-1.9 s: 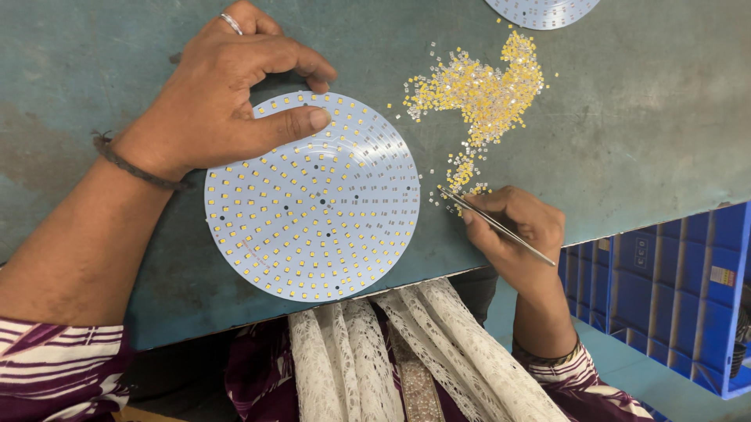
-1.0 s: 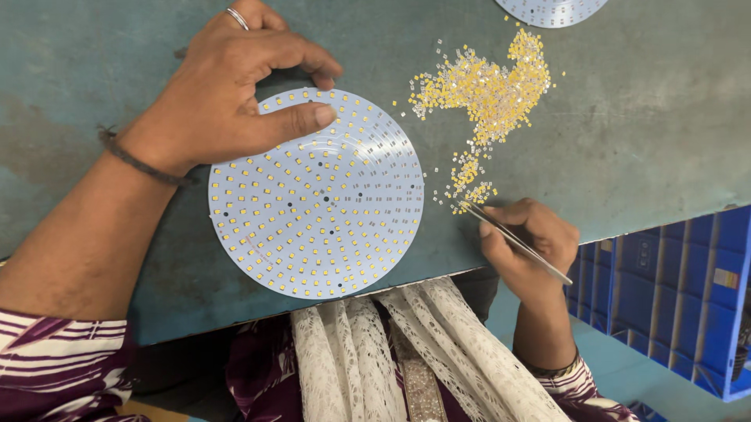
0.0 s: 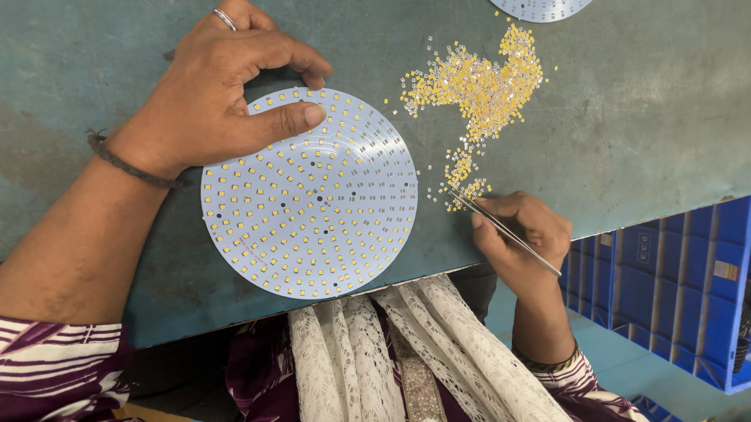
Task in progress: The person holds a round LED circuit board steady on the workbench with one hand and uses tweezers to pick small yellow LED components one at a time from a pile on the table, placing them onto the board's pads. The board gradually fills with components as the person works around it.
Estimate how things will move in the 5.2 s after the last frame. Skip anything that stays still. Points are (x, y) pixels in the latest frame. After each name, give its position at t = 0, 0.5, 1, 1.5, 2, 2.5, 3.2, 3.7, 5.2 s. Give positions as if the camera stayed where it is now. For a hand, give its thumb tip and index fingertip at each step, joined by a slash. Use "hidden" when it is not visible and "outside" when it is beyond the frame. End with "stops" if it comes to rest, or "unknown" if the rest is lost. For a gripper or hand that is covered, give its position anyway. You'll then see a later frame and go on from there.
metal tweezers: (506, 232) (503, 233) (442, 251) (521, 216) (501, 222) (493, 222) (469, 248) (463, 256) (487, 243)
right hand: (475, 213)/(487, 211) (472, 213)/(484, 212) (409, 243)/(420, 235) (483, 187)/(492, 187) (471, 203)/(481, 198) (461, 203)/(473, 196) (435, 242)/(451, 235) (433, 249)/(447, 240) (449, 239)/(462, 229)

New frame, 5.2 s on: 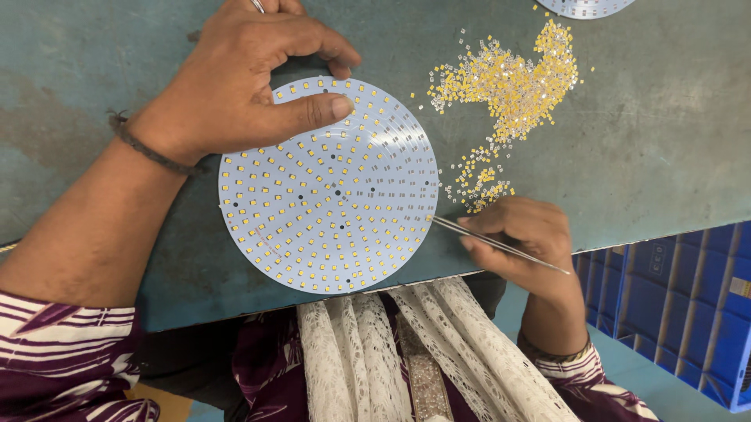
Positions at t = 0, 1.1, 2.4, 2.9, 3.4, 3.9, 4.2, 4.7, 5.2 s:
round LED circuit board: (329, 185) (326, 187) (332, 184) (330, 184) (332, 214) (332, 215) (335, 212) (337, 212) (331, 215)
metal tweezers: (501, 245) (528, 245) (476, 258) (474, 259) (518, 230) (514, 226) (491, 248) (484, 247) (546, 226)
left hand: (340, 116)/(338, 71) (339, 116)/(336, 71) (347, 114)/(340, 68) (347, 115)/(340, 70) (362, 158)/(371, 101) (361, 157)/(370, 102) (367, 152)/(373, 96) (372, 152)/(375, 97) (362, 156)/(368, 102)
right hand: (462, 239)/(476, 229) (489, 230)/(507, 227) (438, 249)/(453, 241) (439, 251)/(455, 245) (484, 214)/(501, 212) (478, 209)/(494, 202) (455, 239)/(470, 232) (448, 249)/(455, 234) (508, 207)/(521, 200)

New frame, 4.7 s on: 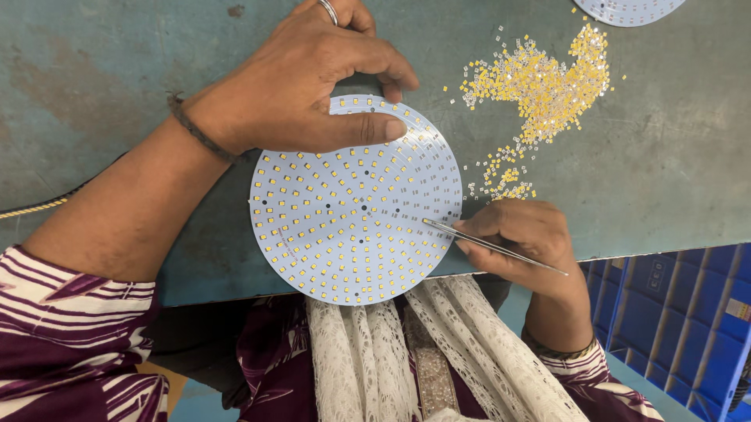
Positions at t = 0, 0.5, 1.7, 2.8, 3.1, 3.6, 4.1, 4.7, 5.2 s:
metal tweezers: (495, 247) (558, 232) (530, 250) (545, 250) (538, 247) (538, 250) (502, 271) (539, 259) (540, 260)
left hand: (396, 144)/(402, 90) (386, 147)/(395, 93) (389, 144)/(391, 93) (383, 145)/(395, 92) (384, 147)/(395, 93) (386, 143)/(389, 95) stops
right hand: (459, 247)/(468, 232) (520, 210)/(534, 204) (490, 236)/(509, 235) (508, 224)/(525, 225) (501, 224)/(523, 227) (498, 231)/(515, 231) (466, 260)/(483, 254) (503, 242)/(521, 236) (506, 240)/(528, 242)

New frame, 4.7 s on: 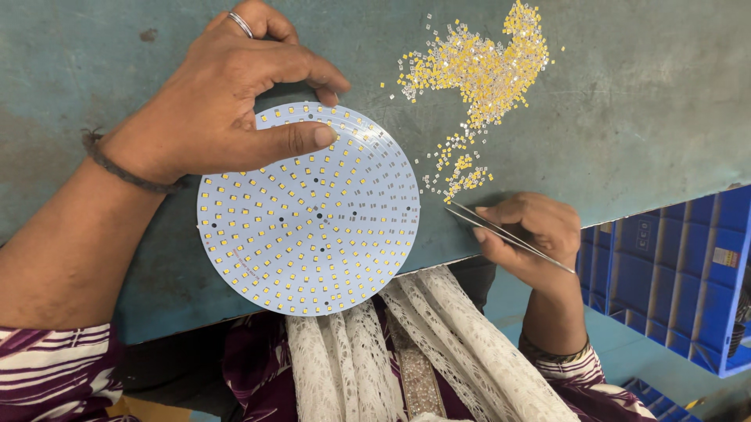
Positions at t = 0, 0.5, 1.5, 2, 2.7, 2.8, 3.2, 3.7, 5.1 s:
metal tweezers: (512, 238) (514, 239) (487, 254) (515, 235) (510, 236) (500, 242) (465, 256) (520, 235) (492, 237)
small yellow LED chip: hidden hidden hidden (449, 204) (444, 203) (431, 214) (396, 230) hidden hidden
right hand: (476, 227)/(492, 218) (478, 224)/(499, 223) (453, 248)/(469, 239) (476, 220)/(500, 219) (468, 223)/(487, 219) (460, 233)/(478, 228) (426, 250)/(442, 242) (481, 218)/(501, 216) (454, 236)/(469, 228)

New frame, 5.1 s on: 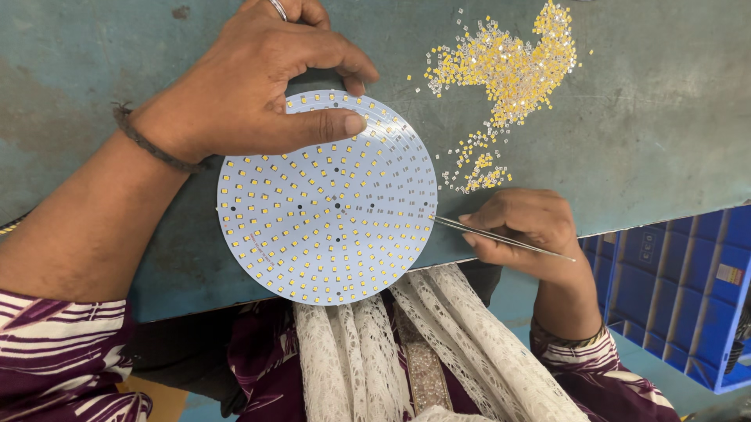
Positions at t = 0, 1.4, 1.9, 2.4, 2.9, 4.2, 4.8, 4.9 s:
round LED circuit board: (327, 198) (311, 121) (309, 131) (308, 171) (306, 190) (309, 209) (317, 204) (318, 201)
metal tweezers: (503, 238) (520, 228) (524, 65) (569, 136) (515, 253) (497, 217) (504, 215) (503, 215)
left hand: (359, 136)/(358, 87) outside outside (333, 85)/(335, 41) (332, 121)/(333, 66) (345, 151)/(348, 93) (357, 147)/(360, 92) (361, 150)/(365, 95)
right hand: (465, 235)/(480, 228) (495, 236)/(490, 223) (482, 38)/(484, 45) (549, 110)/(542, 107) (487, 236)/(500, 229) (460, 200)/(474, 191) (461, 211)/(473, 202) (463, 212)/(474, 202)

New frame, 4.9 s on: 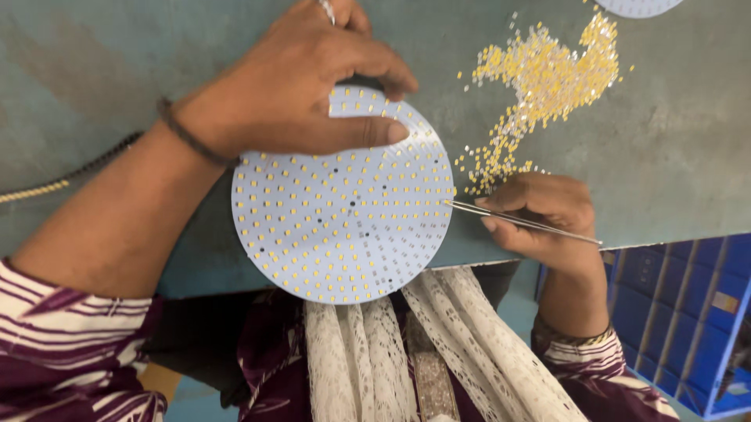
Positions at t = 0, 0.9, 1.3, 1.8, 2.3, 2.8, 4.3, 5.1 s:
metal tweezers: (524, 223) (531, 226) (531, 228) (531, 228) (503, 256) (536, 236) (532, 238) (491, 256)
small yellow LED chip: hidden hidden hidden hidden hidden hidden (461, 199) (419, 228)
left hand: (397, 145)/(404, 91) (389, 144)/(397, 91) (388, 148)/(397, 95) (389, 149)/(397, 94) (391, 147)/(391, 95) (384, 149)/(394, 96) (387, 152)/(389, 99) (394, 146)/(394, 94)
right hand: (483, 217)/(495, 208) (494, 212)/(509, 207) (492, 214)/(507, 207) (492, 216)/(504, 209) (465, 249)/(478, 243) (491, 224)/(507, 221) (495, 224)/(511, 218) (451, 250)/(466, 240)

